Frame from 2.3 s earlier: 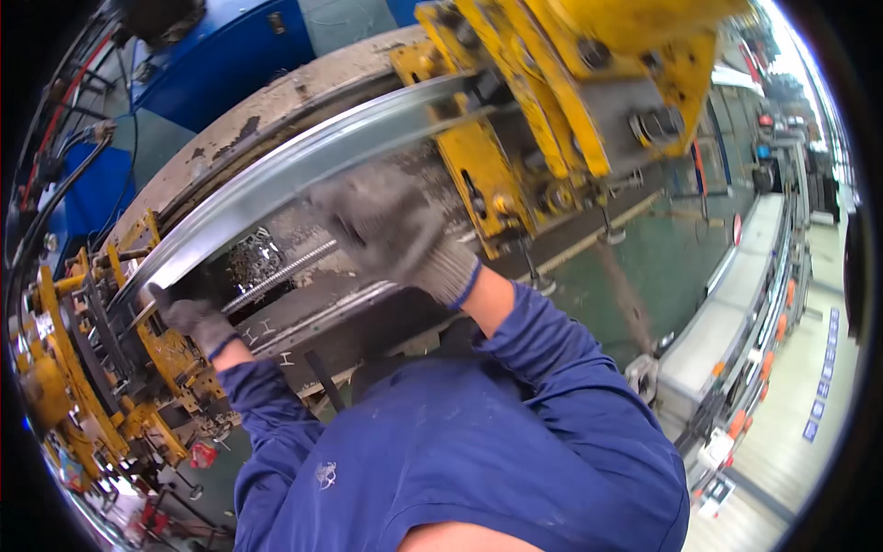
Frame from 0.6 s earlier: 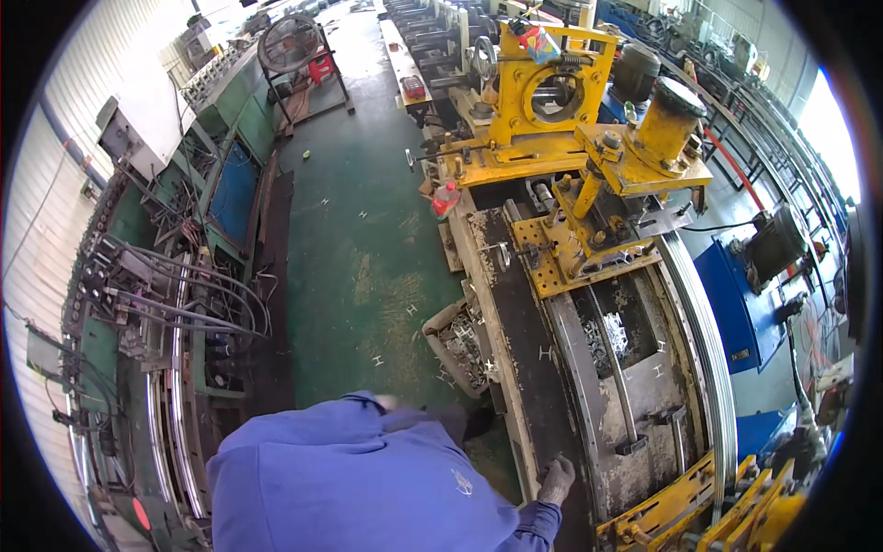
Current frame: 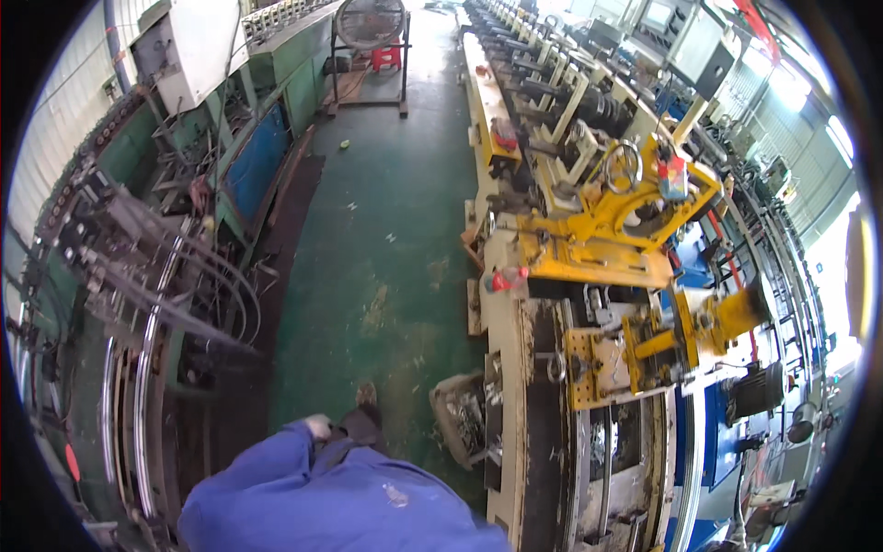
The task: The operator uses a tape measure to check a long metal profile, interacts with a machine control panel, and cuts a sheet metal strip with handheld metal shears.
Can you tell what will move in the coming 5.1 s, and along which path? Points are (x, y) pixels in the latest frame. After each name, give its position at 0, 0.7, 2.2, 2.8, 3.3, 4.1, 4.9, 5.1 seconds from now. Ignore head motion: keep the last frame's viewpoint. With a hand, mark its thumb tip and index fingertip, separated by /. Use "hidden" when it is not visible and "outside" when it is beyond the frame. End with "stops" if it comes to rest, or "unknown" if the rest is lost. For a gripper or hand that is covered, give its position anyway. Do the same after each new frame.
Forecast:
orange tape measure: (481, 70) (481, 70) (481, 70) (475, 71) (447, 76) (393, 146) (403, 301) (407, 405)
left hand: (330, 436)/(331, 430) (322, 302)/(320, 303) (467, 68)/(468, 61) (474, 73)/(480, 70) (447, 79)/(451, 86) (389, 142)/(388, 166) (393, 305)/(402, 335) (392, 389)/(394, 420)
right hand: (485, 481)/(484, 484) (418, 254)/(421, 255) (457, 149)/(458, 156) (474, 91)/(475, 96) (449, 72)/(454, 77) (381, 145)/(377, 149) (245, 377)/(243, 383) (255, 523)/(256, 529)

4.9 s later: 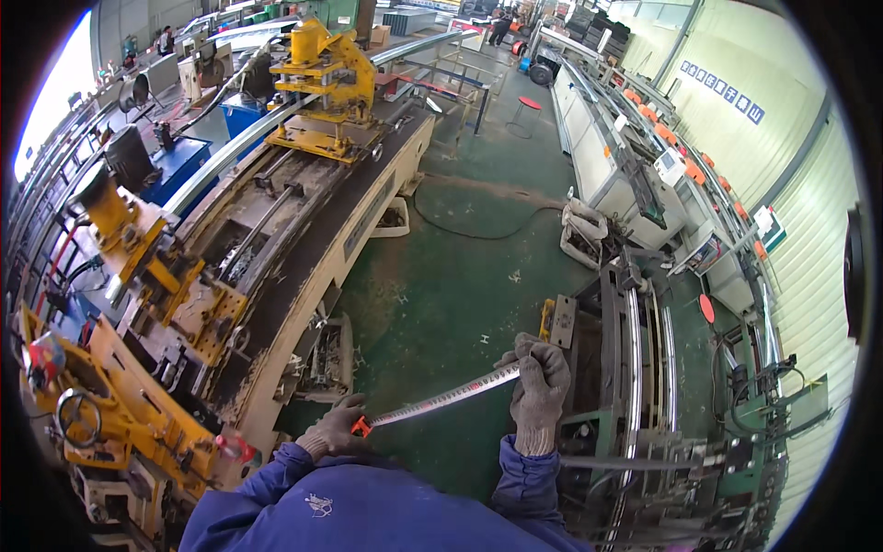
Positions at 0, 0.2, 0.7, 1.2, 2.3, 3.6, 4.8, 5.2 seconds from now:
orange tape measure: (362, 428) (391, 328) (395, 181) (413, 136) (388, 114) (420, 71) (388, 56) (387, 47)
left hand: (369, 445)/(367, 419) (395, 367)/(400, 346) (414, 222)/(411, 234) (414, 154)/(409, 161) (396, 128)/(394, 138) (415, 85)/(415, 90) (387, 58)/(386, 60) (389, 49)/(387, 51)
right hand: (525, 357)/(528, 352) (531, 249)/(531, 244) (529, 98)/(524, 97) (445, 104)/(441, 107) (462, 77)/(457, 79) (438, 58)/(436, 59) (393, 56)/(391, 58) (385, 54)/(382, 57)

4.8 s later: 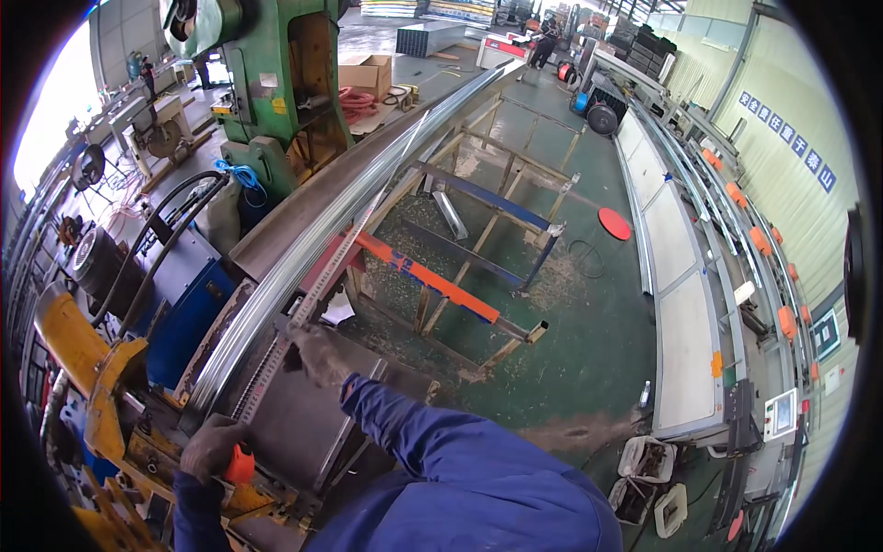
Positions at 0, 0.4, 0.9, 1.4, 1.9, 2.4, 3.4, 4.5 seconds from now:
orange tape measure: (240, 466) (226, 417) (229, 424) (228, 418) (228, 398) (193, 457) (244, 413) (282, 334)
left hand: (244, 445)/(246, 441) (240, 401)/(240, 398) (237, 402)/(240, 398) (236, 388)/(237, 394) (238, 376)/(238, 377) (205, 445)/(208, 432) (257, 376)/(257, 389) (291, 300)/(292, 316)
right hand: (290, 324)/(287, 329) (261, 337)/(256, 346) (269, 305)/(262, 308) (271, 309)/(265, 309) (256, 318)/(252, 323) (337, 221)/(333, 228) (275, 325)/(264, 328) (380, 378)/(377, 390)

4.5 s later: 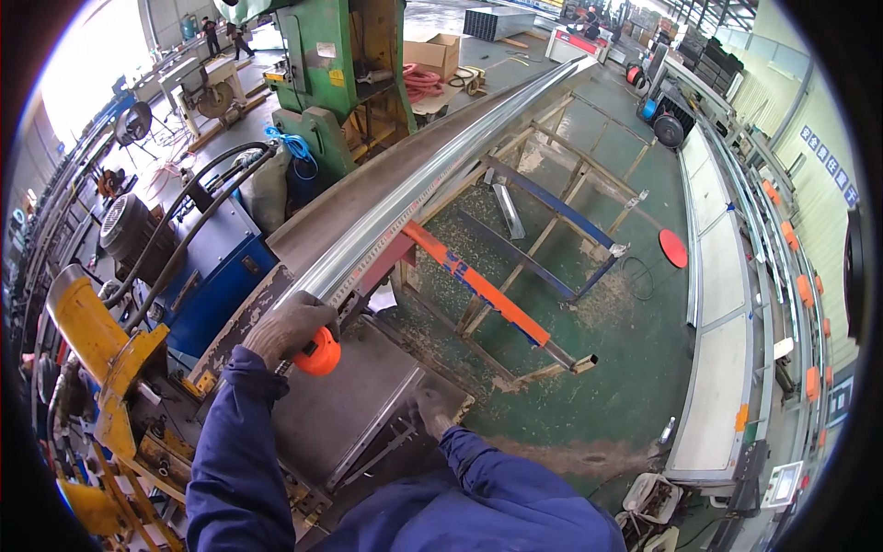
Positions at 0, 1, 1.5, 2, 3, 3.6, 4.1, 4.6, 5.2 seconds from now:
orange tape measure: (319, 353) (211, 482) (159, 512) (155, 505) (158, 512) (163, 506) stops
left hand: (333, 317)/(331, 333) (210, 445)/(212, 452) (155, 481)/(154, 483) (157, 479)/(159, 482) (155, 489)/(151, 487) (157, 480)/(154, 474) stops
right hand: (417, 388)/(411, 398) (421, 404)/(422, 414) (399, 418)/(401, 426) (243, 388)/(241, 384) (233, 374)/(235, 364) (244, 392)/(246, 378) stops

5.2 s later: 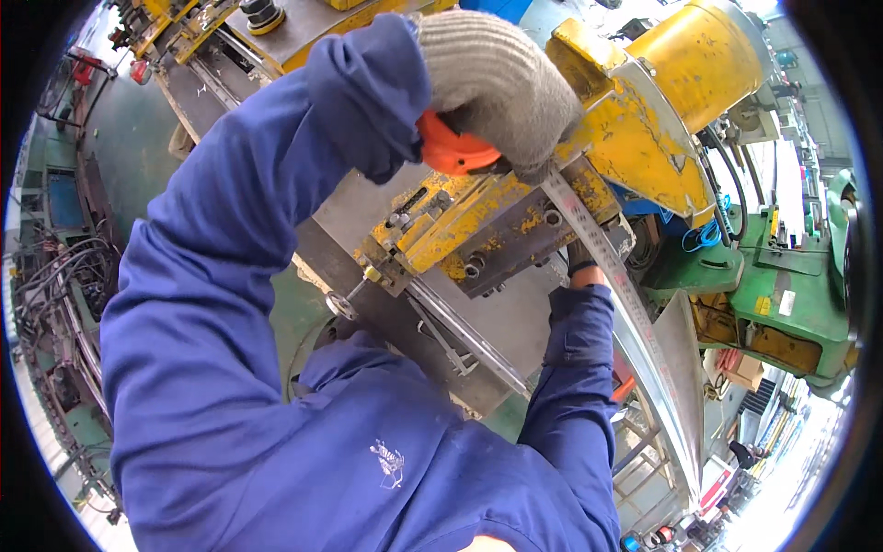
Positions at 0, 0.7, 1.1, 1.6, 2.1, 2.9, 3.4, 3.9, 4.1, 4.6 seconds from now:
orange tape measure: (457, 146) (476, 137) (470, 136) (458, 168) (468, 136) (344, 339) (346, 437) (255, 366) (208, 356) (168, 288)
left hand: (529, 175)/(525, 136) (529, 170)/(518, 151) (523, 164)/(514, 144) (512, 164)/(501, 143) (510, 162)/(497, 143) (389, 344)/(386, 344) (378, 456)/(371, 435) (269, 371)/(267, 363) (208, 360)/(214, 355) (133, 278)/(139, 277)
right hand: (567, 249)/(574, 246) (570, 246)/(576, 242) (569, 228)/(575, 223) (563, 217)/(569, 212) (552, 241)/(561, 231) (385, 435)/(385, 430) (405, 459)/(407, 453) (341, 389)/(347, 388) (320, 352)/(324, 353) (244, 251)/(250, 246)

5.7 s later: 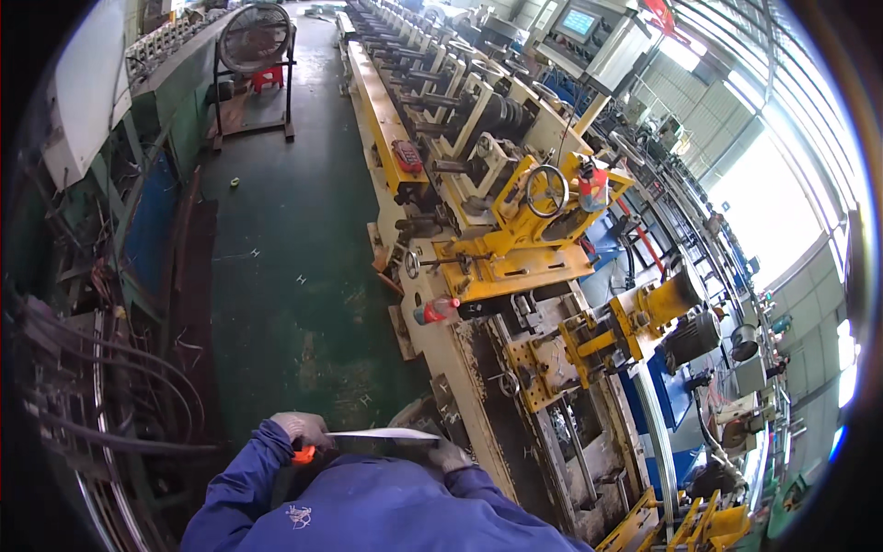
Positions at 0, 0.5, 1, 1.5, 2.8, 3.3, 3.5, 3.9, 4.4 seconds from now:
orange tape measure: (304, 453) (235, 365) (259, 263) (286, 193) (489, 64) stops
left hand: (329, 446)/(318, 443) (251, 350)/(243, 356) (267, 281)/(260, 289) (298, 189)/(294, 193) (502, 54)/(504, 61) stops
right hand: (425, 447)/(429, 445) (382, 337)/(386, 337) (392, 199)/(395, 202) (481, 93)/(489, 87) (561, 14)/(571, 10) (569, 12)/(579, 9) stops

